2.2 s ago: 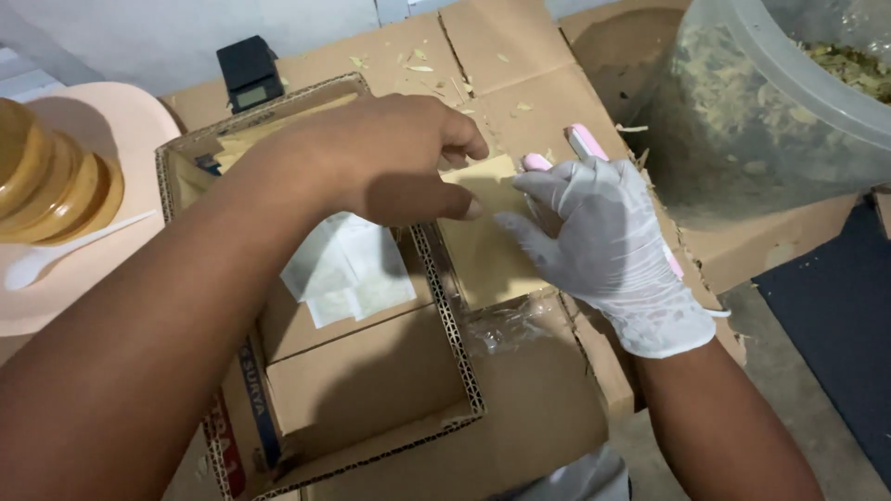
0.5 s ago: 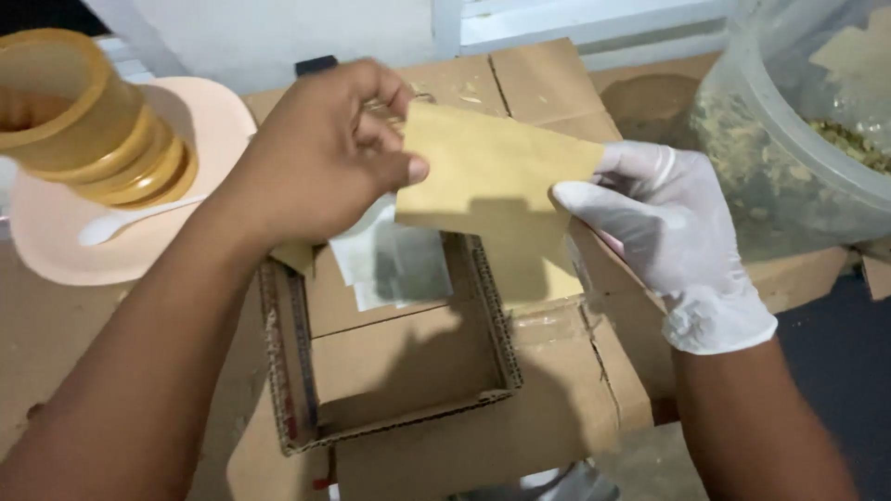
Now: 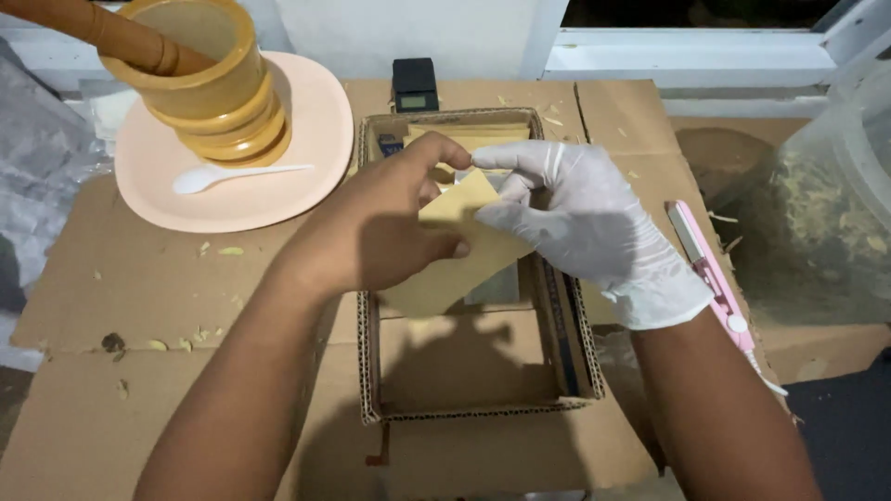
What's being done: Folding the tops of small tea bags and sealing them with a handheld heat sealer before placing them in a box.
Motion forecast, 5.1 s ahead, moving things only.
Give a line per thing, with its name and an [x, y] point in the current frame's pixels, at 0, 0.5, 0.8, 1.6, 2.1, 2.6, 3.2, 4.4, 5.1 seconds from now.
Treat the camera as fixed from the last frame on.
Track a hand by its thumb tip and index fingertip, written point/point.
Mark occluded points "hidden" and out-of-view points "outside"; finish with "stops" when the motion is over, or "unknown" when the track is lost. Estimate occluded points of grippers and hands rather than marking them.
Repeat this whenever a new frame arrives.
tan kraft paper pouch: [457, 244] [446, 179] [473, 195] [472, 217] [473, 289] [465, 278] [480, 219] [476, 215] [483, 209]
left hand: [468, 246]/[467, 172] [446, 157]/[415, 112] [441, 167]/[394, 106] [480, 284]/[472, 160] [482, 247]/[477, 239] [461, 226]/[458, 230] [493, 277]/[481, 141] [487, 275]/[466, 147] [493, 281]/[470, 148]
right hand: [476, 205]/[463, 159] [492, 204]/[507, 134] [512, 191]/[495, 159] [502, 216]/[506, 150] [498, 253]/[480, 186] [483, 239]/[480, 195] [502, 202]/[519, 134] [494, 243]/[498, 133] [507, 207]/[516, 105]

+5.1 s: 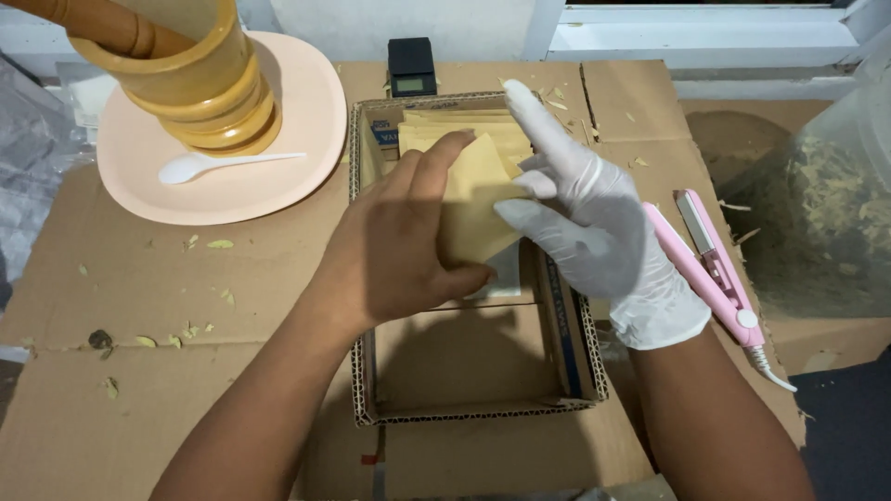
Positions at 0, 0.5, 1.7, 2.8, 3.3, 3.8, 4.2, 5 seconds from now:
tan kraft paper pouch: [480, 202] [490, 194] [467, 213] [457, 217] [441, 211] [442, 229] stops
left hand: [492, 278]/[466, 137] [482, 285]/[468, 135] [495, 262]/[448, 154] [485, 256]/[460, 190] [475, 276]/[463, 156] [457, 270]/[450, 226] [461, 270]/[459, 222] [464, 269]/[445, 219]
right hand: [506, 201]/[515, 90] [502, 212]/[533, 85] [458, 246]/[482, 89] [461, 233]/[483, 104] [481, 215]/[493, 105] [483, 190]/[464, 165] [469, 203]/[485, 196] [485, 191]/[488, 199]

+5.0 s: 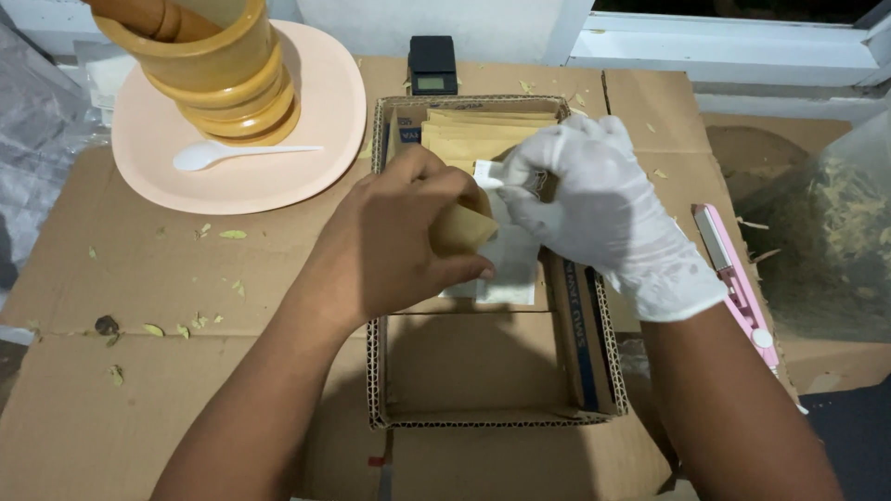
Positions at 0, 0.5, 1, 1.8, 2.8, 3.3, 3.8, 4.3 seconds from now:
white tea bag: [512, 223] [533, 164] [559, 157] [542, 168] [529, 159] [531, 169] stops
left hand: [487, 273]/[470, 221] [502, 273]/[493, 220] [502, 273]/[493, 203] [506, 277]/[490, 165] [515, 281]/[463, 132] [505, 285]/[462, 133] [512, 283]/[456, 132] [510, 285]/[469, 137]
right hand: [509, 195]/[513, 203] [573, 168]/[550, 154] [562, 174]/[579, 134] [550, 177]/[565, 137] [509, 204]/[545, 152] [510, 219]/[529, 132] [518, 194]/[581, 79] [511, 207]/[552, 99]

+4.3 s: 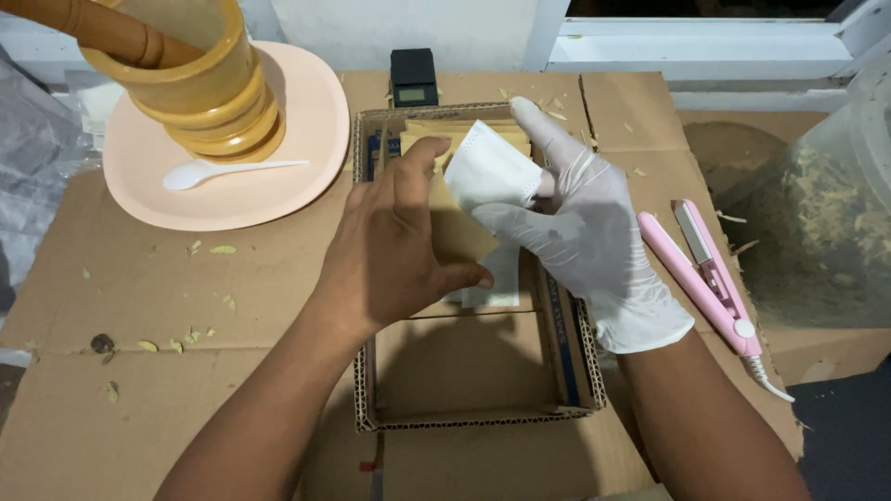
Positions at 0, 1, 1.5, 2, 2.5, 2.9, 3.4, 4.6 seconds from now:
tan kraft paper pouch: [457, 230] [452, 218] [449, 235] [446, 232] [455, 207] [462, 220] [462, 222] [468, 213]
white tea bag: [491, 170] [494, 188] [495, 191] [501, 193] [530, 179] [524, 202] hidden hidden
left hand: [491, 286]/[442, 145] [491, 273]/[441, 175] [429, 200]/[442, 193] [436, 193]/[459, 184] [461, 230]/[451, 157] [458, 227]/[467, 179] [440, 206]/[462, 185] [447, 201]/[463, 194]
right hand: [482, 210]/[520, 105] [471, 219]/[515, 99] [478, 215]/[510, 108] [475, 221]/[507, 101] [490, 199]/[530, 97] [485, 226]/[509, 106] [501, 211]/[517, 106] [484, 224]/[507, 108]

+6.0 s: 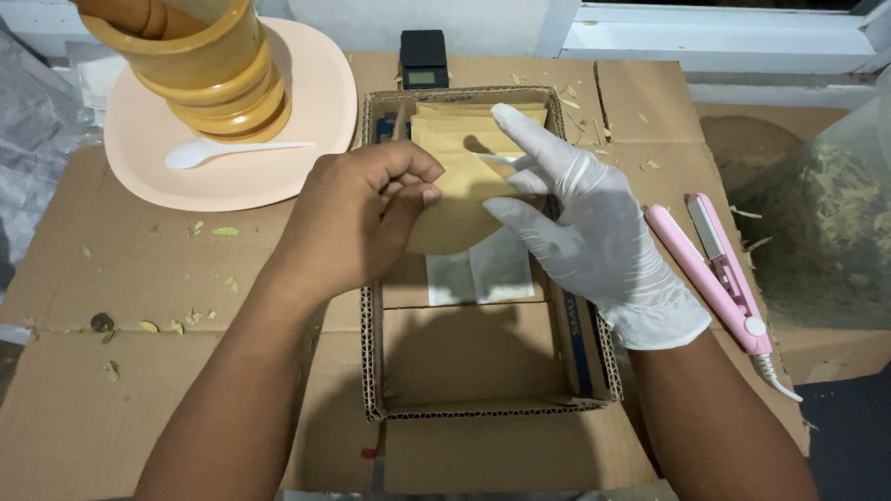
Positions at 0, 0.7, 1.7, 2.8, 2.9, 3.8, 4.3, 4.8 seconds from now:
tan kraft paper pouch: [459, 205] [481, 203] [475, 228] [468, 237] [469, 236] [469, 238] stops
left hand: [426, 192]/[433, 200] [440, 232]/[436, 205] [456, 237]/[438, 237] [444, 231]/[433, 225] [445, 232]/[433, 229] [443, 233]/[436, 225] [447, 232]/[438, 226] [450, 237]/[448, 226]
right hand: [493, 203]/[505, 114] [515, 185]/[529, 104] [495, 214]/[502, 122] [547, 174]/[533, 110] [532, 173]/[537, 110] [563, 182]/[546, 112] [496, 197]/[511, 118] [485, 201]/[503, 123]

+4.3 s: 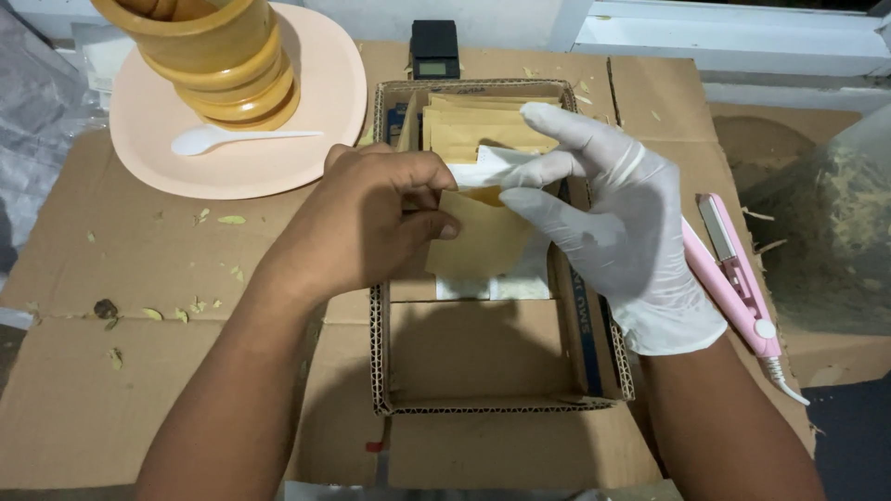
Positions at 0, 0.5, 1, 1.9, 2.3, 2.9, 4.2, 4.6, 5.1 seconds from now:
tan kraft paper pouch: [480, 234] [482, 239] [479, 238] [470, 239] [467, 241] [474, 244] [503, 217] stops
pink handheld heat sealer: [728, 276] [728, 276] [728, 276] [728, 276] [728, 276] [728, 276] [728, 276] [728, 276] [878, 287]
left hand: [460, 226]/[450, 220] [462, 231]/[461, 220] [466, 227]/[454, 223] [456, 223]/[446, 225] [457, 223]/[445, 230] [458, 228]/[446, 222] [547, 275]/[554, 181] [701, 308]/[709, 218] [707, 283]/[691, 273]
right hand: [513, 192]/[531, 111] [502, 196]/[524, 115] [509, 200]/[519, 109] [488, 211]/[521, 102] [488, 227]/[496, 125] [506, 220]/[500, 183] [562, 237]/[553, 196] [751, 255]/[739, 216] [756, 267]/[802, 311]

